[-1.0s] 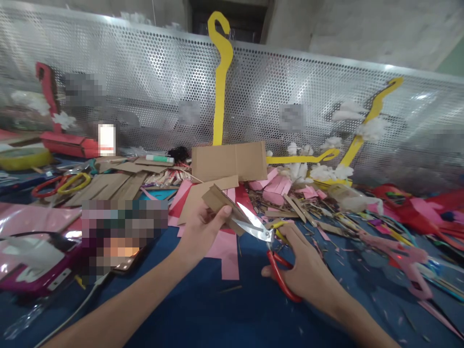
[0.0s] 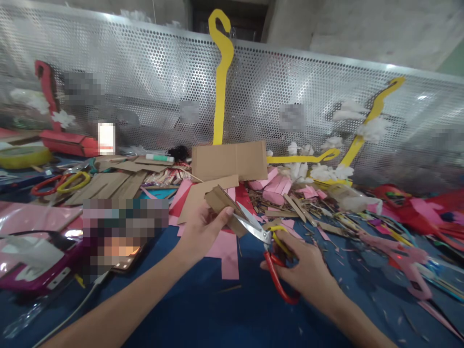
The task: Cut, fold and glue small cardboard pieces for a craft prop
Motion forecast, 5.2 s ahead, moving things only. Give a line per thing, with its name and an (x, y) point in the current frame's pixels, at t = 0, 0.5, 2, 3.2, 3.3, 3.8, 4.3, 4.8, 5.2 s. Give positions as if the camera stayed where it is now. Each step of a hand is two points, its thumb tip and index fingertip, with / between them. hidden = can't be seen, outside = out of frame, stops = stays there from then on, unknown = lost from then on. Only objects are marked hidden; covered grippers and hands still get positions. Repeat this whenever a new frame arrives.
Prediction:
red and yellow handled scissors: (267, 239) (268, 238) (265, 240) (264, 240) (264, 241) (265, 243) (267, 244) (270, 238) (283, 216)
folded cardboard piece: (225, 209) (226, 210) (232, 217) (235, 221) (235, 223) (237, 224) (239, 228) (238, 226) (232, 222)
left hand: (234, 207)/(232, 206) (234, 207)/(232, 205) (239, 215)/(240, 214) (242, 221)/(245, 217) (244, 222)/(246, 217) (246, 223)/(246, 219) (247, 225)/(248, 224) (245, 223)/(246, 221) (237, 219)/(240, 210)
right hand: (261, 260)/(277, 255) (261, 256)/(279, 257) (260, 261)/(274, 255) (262, 264)/(266, 248) (263, 263)/(267, 254) (259, 266)/(274, 263) (261, 258)/(276, 259) (265, 257)/(272, 247) (283, 229)/(285, 224)

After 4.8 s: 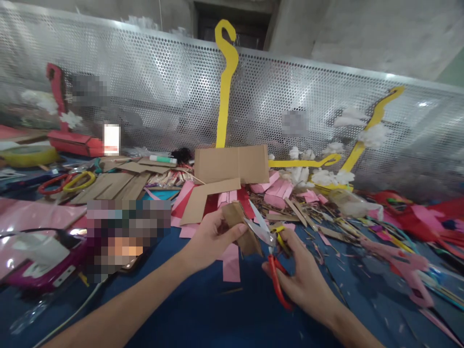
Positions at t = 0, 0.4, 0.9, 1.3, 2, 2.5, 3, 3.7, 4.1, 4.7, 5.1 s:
red and yellow handled scissors: (272, 241) (285, 219) (298, 228) stops
folded cardboard piece: (241, 228) (235, 224) (250, 243) (253, 242) (260, 246) (257, 252) (257, 267) (226, 291) (206, 227) (208, 230) (215, 249)
narrow cardboard strip: hidden hidden hidden hidden hidden hidden (262, 241) (274, 222) (255, 261) (271, 240) (274, 237)
left hand: (248, 225)/(248, 224) (239, 221)/(242, 213) (257, 245)/(259, 244) (257, 245)/(259, 245) (268, 262)/(261, 232) (254, 275)/(262, 254) (256, 261)/(263, 242) (230, 254)/(240, 272) (222, 210)/(215, 220) (225, 211)/(218, 223) (226, 219)/(226, 235)
right hand: (267, 260)/(274, 250) (284, 232)/(286, 227) (267, 243)/(266, 221) (267, 245)/(267, 228) (274, 240)/(275, 233) (272, 250)/(267, 238) (289, 237)/(280, 238) (294, 228)/(289, 221) (279, 271)/(277, 275) (284, 256)/(296, 268) (286, 246)/(294, 260)

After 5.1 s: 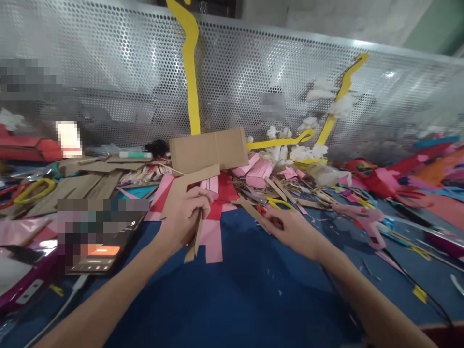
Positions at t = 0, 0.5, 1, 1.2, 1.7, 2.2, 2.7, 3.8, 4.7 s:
folded cardboard piece: (194, 235) (216, 246) (226, 247) (232, 243) (239, 238) (237, 231) (239, 242) (248, 247) (249, 247)
narrow cardboard strip: (254, 215) (281, 232) (262, 212) (259, 203) (244, 208) (240, 241) (239, 232) (261, 242) (253, 240)
left hand: (203, 205)/(204, 220) (217, 216)/(224, 211) (229, 251)/(233, 233) (217, 239)/(236, 227) (225, 231)/(226, 235) (222, 223)/(229, 222) (224, 237)/(236, 228) (236, 253)/(246, 253) (231, 250)/(245, 241)
right hand: (265, 221)/(273, 232) (294, 248)/(302, 258) (276, 219)/(281, 226) (268, 210)/(273, 216) (262, 214)/(258, 214) (256, 239)/(254, 240) (258, 236)/(255, 240) (253, 227)/(252, 223) (246, 227)/(238, 230)

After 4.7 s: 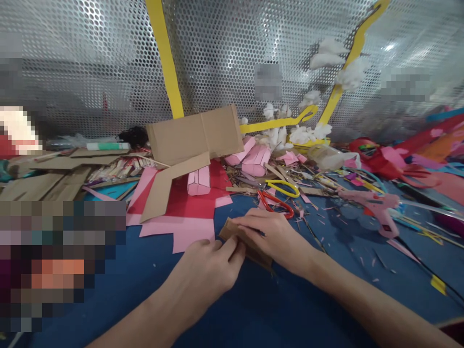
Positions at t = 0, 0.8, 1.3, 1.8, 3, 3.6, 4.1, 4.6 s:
left hand: (226, 255)/(242, 242) (225, 256)/(242, 242) (229, 259)/(244, 248) (229, 259)/(243, 248) (234, 260)/(246, 248) (221, 221)/(225, 227) (225, 231)/(229, 231) (227, 236)/(222, 238)
right hand: (242, 226)/(233, 230) (246, 227)/(236, 224) (247, 228)/(243, 228) (246, 228)/(239, 224) (244, 232)/(236, 233) (248, 237)/(244, 229) (286, 258)/(278, 246) (387, 223)/(389, 218)

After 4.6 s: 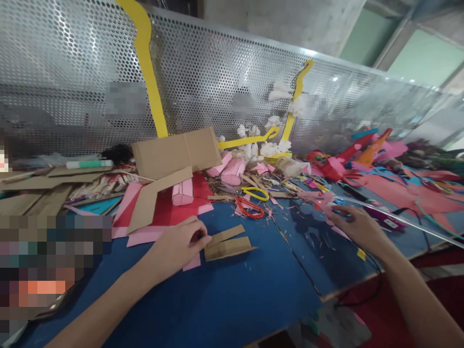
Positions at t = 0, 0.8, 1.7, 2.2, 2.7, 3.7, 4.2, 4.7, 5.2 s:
narrow cardboard strip: (225, 234) (225, 234) (214, 219) (206, 209) (205, 210) (206, 210) (205, 209) (217, 269) (197, 313)
pink glue gun: (321, 200) (319, 193) (318, 187) (261, 215) (250, 218) (229, 226) stops
left hand: (208, 236)/(204, 240) (210, 241)/(206, 240) (204, 225)/(204, 230) (195, 218)/(197, 222) (194, 218)/(197, 222) (195, 219)/(198, 222) (195, 219)/(197, 223) (186, 252)/(190, 258) (191, 275)/(184, 280)
right hand: (329, 214)/(333, 211) (320, 201)/(324, 207) (312, 197)/(315, 201) (264, 229)/(277, 240) unknown

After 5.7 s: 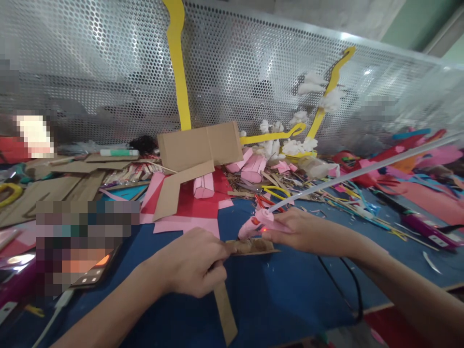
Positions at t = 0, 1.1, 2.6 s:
pink glue gun: (259, 223) (260, 224) (275, 223)
right hand: (264, 234)/(258, 238) (265, 235)/(254, 233) (281, 231)/(270, 234)

